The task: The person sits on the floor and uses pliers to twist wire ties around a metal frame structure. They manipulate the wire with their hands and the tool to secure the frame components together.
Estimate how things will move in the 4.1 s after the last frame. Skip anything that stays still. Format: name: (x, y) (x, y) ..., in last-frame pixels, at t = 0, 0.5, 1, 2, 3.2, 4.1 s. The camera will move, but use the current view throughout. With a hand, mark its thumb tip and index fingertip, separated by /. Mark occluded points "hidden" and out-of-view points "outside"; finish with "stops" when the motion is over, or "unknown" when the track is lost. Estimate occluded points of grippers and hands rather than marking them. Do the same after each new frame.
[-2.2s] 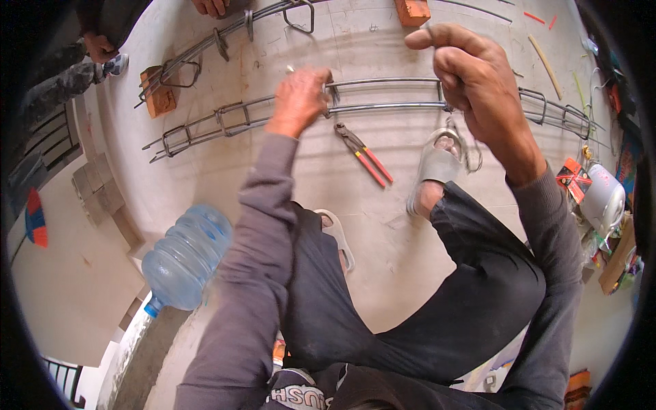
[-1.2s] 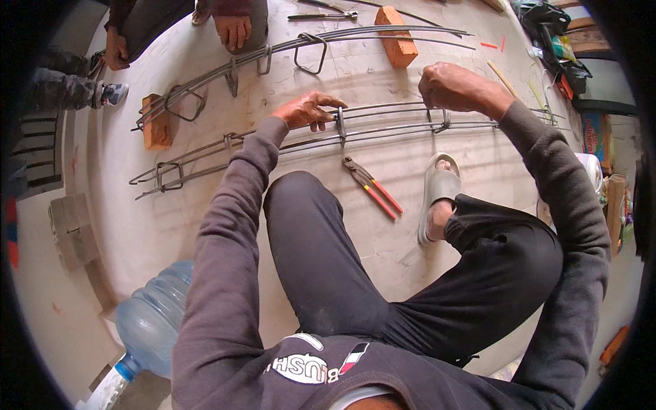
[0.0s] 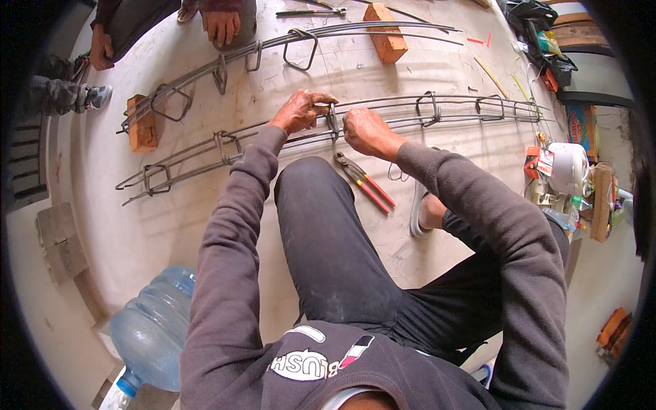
thin tie wire: (339, 111) (332, 90) (329, 103) (329, 79) (332, 98) (356, 112)
left hand: (325, 115)/(334, 105) (316, 101)/(311, 113) (323, 102)/(319, 110) (332, 110)/(330, 99) (334, 103)/(328, 103) (336, 101)/(329, 101)
right hand: (347, 131)/(353, 129) (337, 122)/(341, 122) (336, 122)/(337, 117) (342, 87)/(342, 86) (337, 102)/(338, 102) (381, 115)/(384, 112)

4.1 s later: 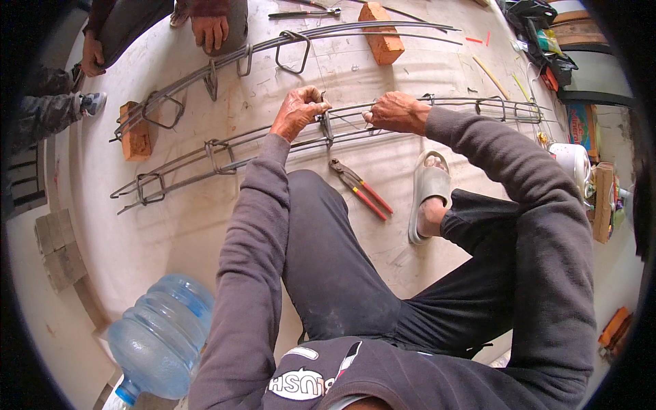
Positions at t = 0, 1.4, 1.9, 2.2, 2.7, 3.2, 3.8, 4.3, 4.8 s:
thin tie wire: (351, 116) (354, 115) (352, 120) (375, 116) (369, 120) (377, 84) (342, 101) (360, 115) (364, 113)
right hand: (377, 118)/(380, 115) (375, 114)/(383, 112) (375, 121)/(367, 118) (407, 101)/(406, 102) (397, 114)/(386, 110) (392, 87)/(395, 89) (356, 100)/(356, 106) (371, 105)/(374, 111) (360, 91)/(362, 87)

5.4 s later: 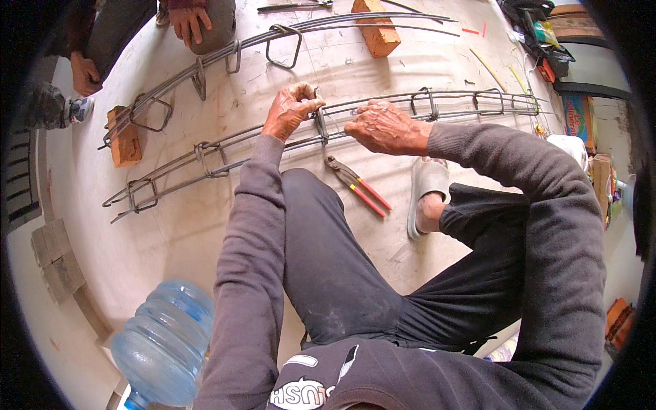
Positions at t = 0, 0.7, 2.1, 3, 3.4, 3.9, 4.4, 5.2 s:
thin tie wire: (340, 125) (330, 116) (336, 120) (335, 125) (350, 57) (314, 49) (326, 52) (326, 89)
left hand: (323, 102)/(315, 103) (321, 103)/(316, 103) (315, 115)/(314, 105) (318, 115)/(317, 105) (315, 115)/(313, 105) (321, 110)/(314, 108) stops
right hand: (353, 134)/(363, 130) (334, 123)/(341, 134) (327, 116)/(332, 115) (329, 116)/(334, 114) (310, 95)/(316, 93) (294, 85)/(302, 84) (304, 74)/(306, 74) (298, 81)/(307, 79)

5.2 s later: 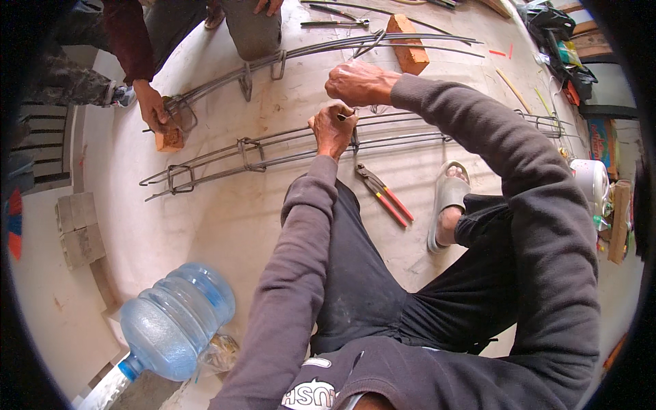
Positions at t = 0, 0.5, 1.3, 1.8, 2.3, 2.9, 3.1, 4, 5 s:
red-handled pliers: (383, 194) (383, 194) (381, 193) (394, 171) (436, 138) (436, 124) (433, 108) (379, 80) (382, 79)
thin tie wire: (361, 100) (358, 96) (358, 86) stops
left hand: (356, 117)/(352, 116) (360, 117)/(356, 116) (342, 123)/(346, 112) (349, 119)/(346, 113) (351, 120)/(346, 114) (361, 122)/(352, 116) stops
right hand: (336, 91)/(344, 90) (316, 77)/(321, 76) (403, 211)/(391, 206) (416, 184)/(401, 172) (457, 172)/(433, 152) (454, 152)/(424, 121) (453, 121)/(431, 99) (403, 72)/(368, 64) (388, 70)/(383, 59)

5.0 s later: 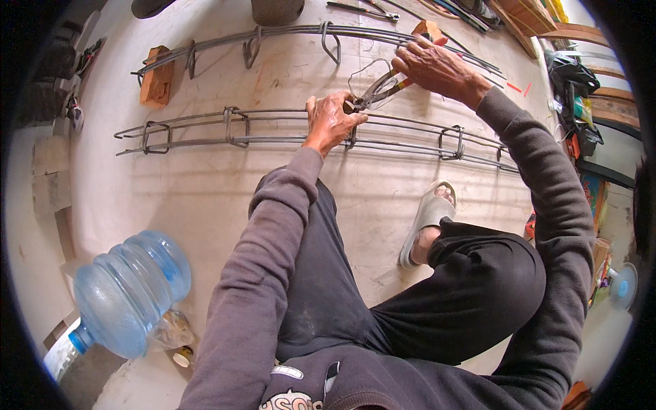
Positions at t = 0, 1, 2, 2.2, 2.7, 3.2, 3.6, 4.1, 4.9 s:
red-handled pliers: (395, 80) (400, 102) (396, 87) (399, 92) (394, 93) (397, 89) (389, 80) (385, 91) (405, 122)
thin tie wire: (369, 80) (380, 76) (372, 63) (385, 76) (413, 109) (407, 124) (403, 120) (363, 88) (385, 102)
left hand: (366, 120)/(353, 107) (362, 121)/(348, 97) (409, 92)/(401, 76) (397, 105)/(383, 75) (402, 128)/(385, 80) (413, 89)/(406, 82) (400, 94)/(398, 76) (360, 136)/(356, 107) (361, 135)/(360, 106)
right hand: (404, 72)/(402, 60) (415, 101)/(424, 108) (418, 80)/(409, 69) (411, 78)/(413, 69) (413, 86)/(424, 82) (413, 79)/(413, 71) (399, 66)/(398, 55) (402, 84)/(413, 74) (424, 126)/(433, 131)

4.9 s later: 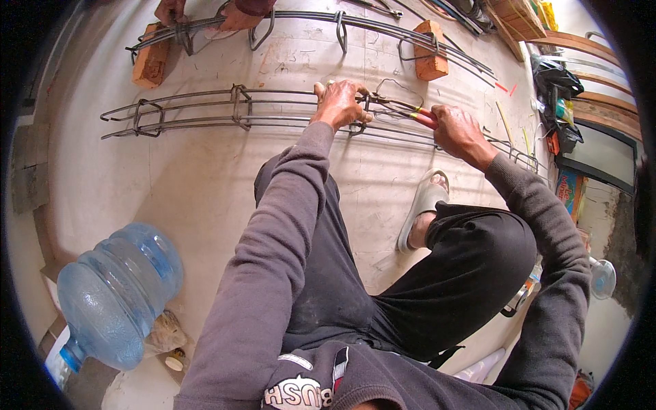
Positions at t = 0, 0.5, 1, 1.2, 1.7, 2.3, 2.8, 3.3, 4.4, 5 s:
red-handled pliers: (412, 112) (410, 113) (409, 109) (411, 109) (398, 99) (394, 95) (389, 90) (420, 87) (390, 91) (390, 95)
thin tie wire: (395, 92) (392, 96) (395, 89) (399, 87) (397, 76) (391, 63) (416, 85) (437, 108) hidden (382, 64)
left hand: (367, 122)/(366, 95) (369, 121)/(368, 96) (370, 120)/(366, 95) (363, 113)/(353, 94) (428, 107)/(434, 85) (432, 91)/(429, 84) (429, 86)/(419, 68) (436, 77)/(427, 79) (425, 86)/(418, 73) (432, 96)/(427, 72)
right hand: (431, 117)/(438, 122) (433, 125)/(437, 126) (435, 130)/(438, 135) (434, 131)/(439, 136) (440, 124)/(441, 124) (443, 84)/(437, 63) (440, 75)/(437, 65) (445, 78)/(446, 76) (442, 78)/(443, 72) (449, 99)/(449, 85)

